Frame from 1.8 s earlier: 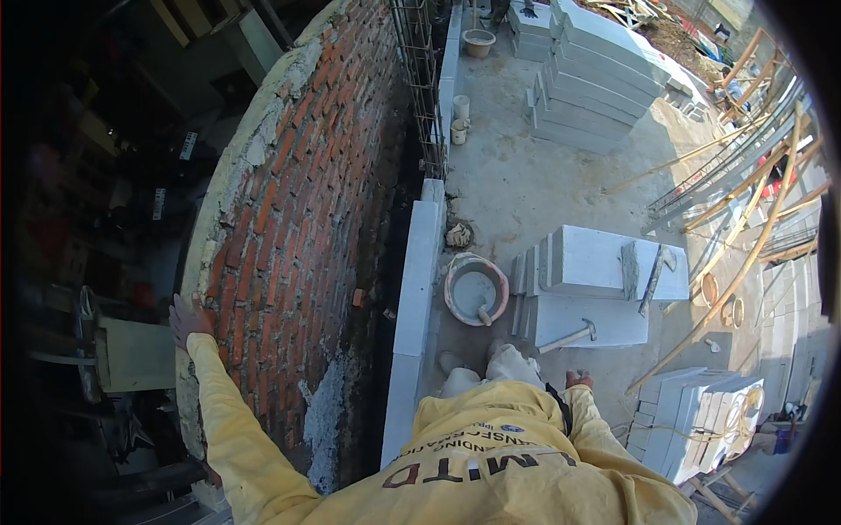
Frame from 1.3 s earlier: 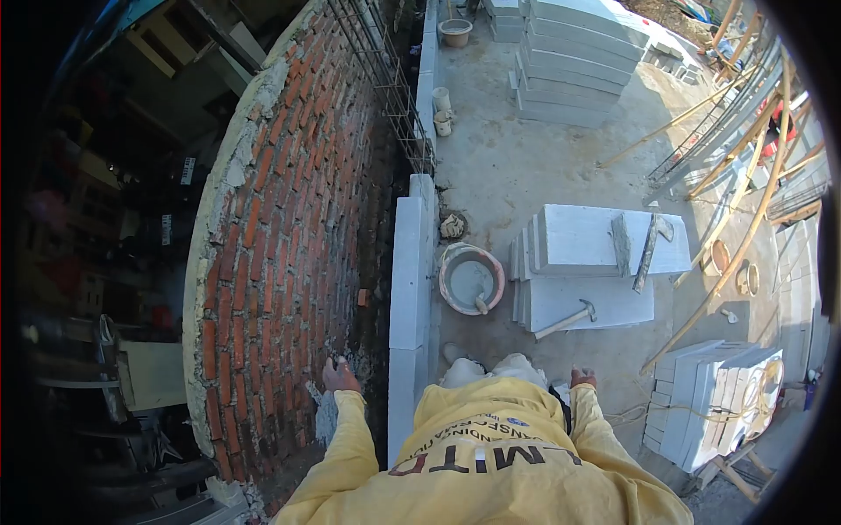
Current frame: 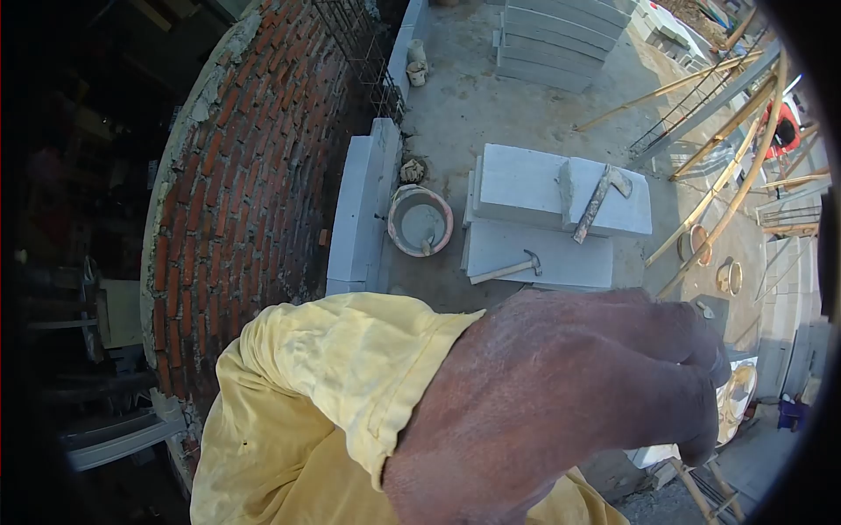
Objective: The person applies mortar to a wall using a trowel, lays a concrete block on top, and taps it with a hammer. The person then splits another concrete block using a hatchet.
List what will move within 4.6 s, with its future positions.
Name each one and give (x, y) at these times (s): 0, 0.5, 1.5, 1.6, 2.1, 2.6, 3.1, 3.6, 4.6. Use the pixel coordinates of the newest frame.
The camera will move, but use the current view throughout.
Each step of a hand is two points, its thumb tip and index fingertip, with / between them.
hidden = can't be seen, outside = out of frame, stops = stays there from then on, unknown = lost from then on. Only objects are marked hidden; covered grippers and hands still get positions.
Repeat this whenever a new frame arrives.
left hand: (626, 497)/(688, 450) (577, 520)/(665, 443) (384, 310)/(378, 310) (389, 306)/(384, 305) (377, 331)/(372, 332) (384, 318)/(379, 317) (353, 325)/(354, 327) (302, 259)/(301, 259) (366, 235)/(360, 238)

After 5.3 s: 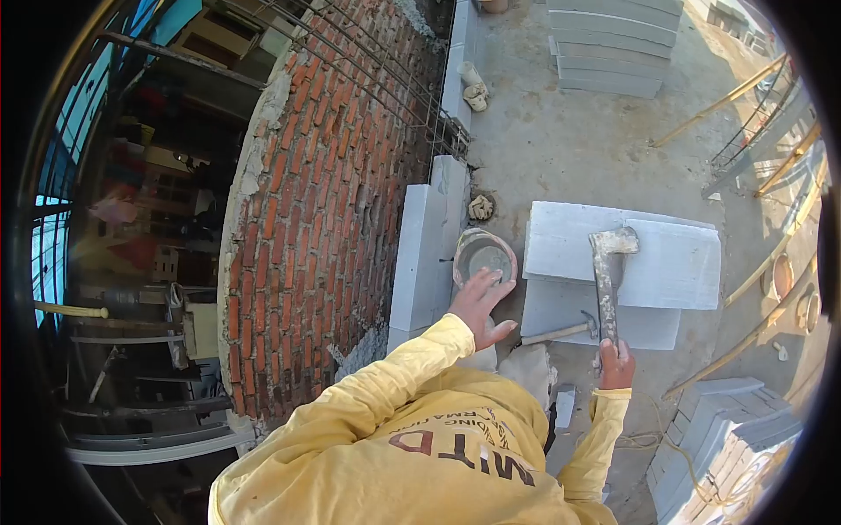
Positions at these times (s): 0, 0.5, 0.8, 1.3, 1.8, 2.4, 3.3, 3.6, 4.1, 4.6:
metal hatchet: (605, 289) (490, 281) (440, 233) (464, 211) (453, 181) (454, 180) (452, 179) (460, 192) (577, 301) (674, 324)
left hand: (508, 326)/(511, 285) (475, 300)/(471, 297) (450, 246)/(454, 263) (424, 245)/(432, 251) (395, 359)/(397, 367) (397, 346)/(402, 353) (396, 336)/(398, 341) (398, 327)/(401, 330) (420, 303)/(420, 305) (476, 316)/(472, 315)
right hand: (607, 339)/(604, 347) (518, 277)/(514, 281) (437, 267)/(452, 253) (455, 227)/(465, 233) (448, 195)/(457, 198) (447, 196)/(456, 198) (447, 196)/(453, 198) (446, 214)/(454, 215) (535, 319)/(545, 320) (650, 323)/(647, 326)

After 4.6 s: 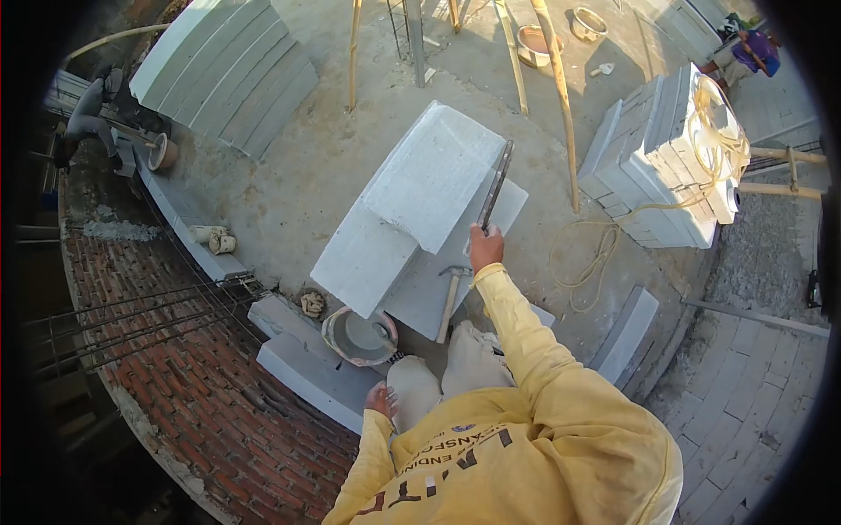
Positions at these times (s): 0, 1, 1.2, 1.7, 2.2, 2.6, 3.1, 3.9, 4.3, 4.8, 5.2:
metal hatchet: (493, 197) (483, 190) (484, 189) (481, 192) (482, 195) (477, 281) (507, 297) (429, 183) (437, 87) (419, 179) (466, 163)
left hand: (383, 384)/(383, 385) (377, 388)/(375, 386) (366, 392)/(365, 389) (351, 411)/(351, 409) (335, 405)/(334, 403) (373, 360)/(384, 358) (445, 273)/(459, 270) (430, 238)/(419, 250) stops
right hand: (474, 226)/(477, 228) (458, 212)/(468, 217) (460, 211)/(468, 218) (460, 211)/(466, 216) (460, 216)/(463, 222) (445, 301)/(447, 284) (517, 297)/(497, 286) (451, 209)/(458, 205) (437, 161)/(441, 174) (444, 211)/(459, 210) (466, 216)/(475, 217)

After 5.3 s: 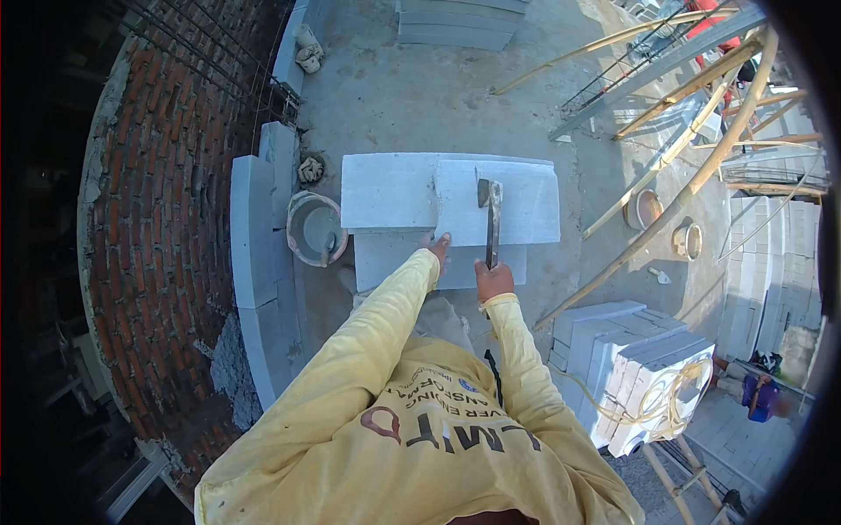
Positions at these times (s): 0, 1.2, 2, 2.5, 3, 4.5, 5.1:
metal hatchet: (493, 222) (492, 258) (493, 198) (486, 205) (595, 209) (474, 227) (475, 226)
short white concrete block with broken end: (498, 202) (497, 204) (496, 202) (497, 202) (495, 202) (489, 187) (492, 182)
left hand: (449, 231)/(434, 231) (448, 234)/(434, 232) (448, 237)/(430, 235) (449, 234)/(432, 232) (445, 230)/(428, 219) (421, 154)/(413, 175) (422, 147)/(411, 169)
right hand: (478, 259)/(484, 271) (476, 288)/(480, 298) (478, 239)/(482, 249) (480, 236)/(483, 247) (570, 222)/(570, 225) (463, 264)/(468, 271) (467, 269)/(472, 279)

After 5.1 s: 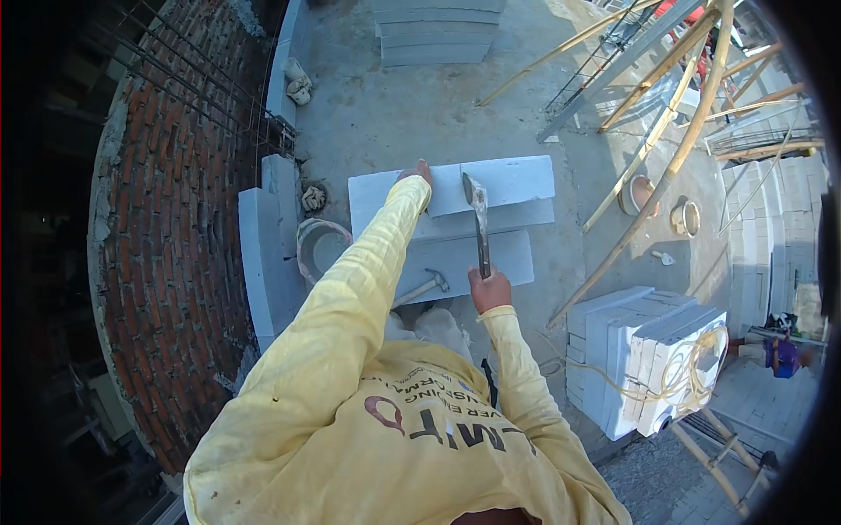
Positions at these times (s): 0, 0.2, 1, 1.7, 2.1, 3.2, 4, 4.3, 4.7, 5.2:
metal hatchet: (481, 224) (504, 216) (569, 138) (512, 120) (502, 143) (607, 187) (458, 222) (468, 184) (462, 243) (606, 277)
short white concrete block with broken end: (490, 185) (489, 184) (483, 191) (456, 184) stops
left hand: (423, 161)/(415, 183) (424, 156)/(414, 182) (416, 166)/(410, 185) (414, 186)/(396, 201) (413, 203)/(397, 199) (416, 218)/(397, 204) stops
right hand: (479, 264)/(484, 274) (486, 257)/(490, 267) (554, 155)/(554, 164) (504, 136)/(514, 142) (490, 170)/(492, 174) (458, 173)/(459, 186) (462, 258)/(470, 266) (462, 241)/(470, 246) (461, 276)/(474, 282) (489, 245)/(486, 253)

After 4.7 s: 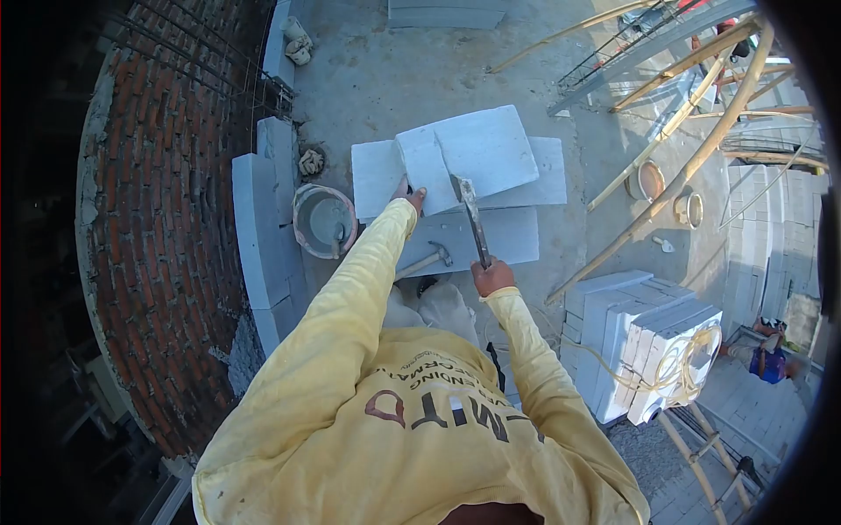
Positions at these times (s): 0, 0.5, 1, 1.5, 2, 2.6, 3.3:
metal hatchet: (474, 223) (634, 287) (590, 112) (466, 165) (458, 176) (456, 179) (553, 204)
left hand: (421, 189)/(409, 171) (423, 189)/(408, 177) (423, 191)/(410, 180) (422, 192)/(410, 181) (422, 192)/(408, 180) (423, 191)/(411, 180) (459, 145)/(435, 110)
right hand: (473, 259)/(485, 264) (516, 239)/(511, 246) (521, 177)/(512, 186) (466, 215)/(475, 221) (459, 215)/(470, 222) (459, 215)/(472, 221) (537, 228)/(548, 237)

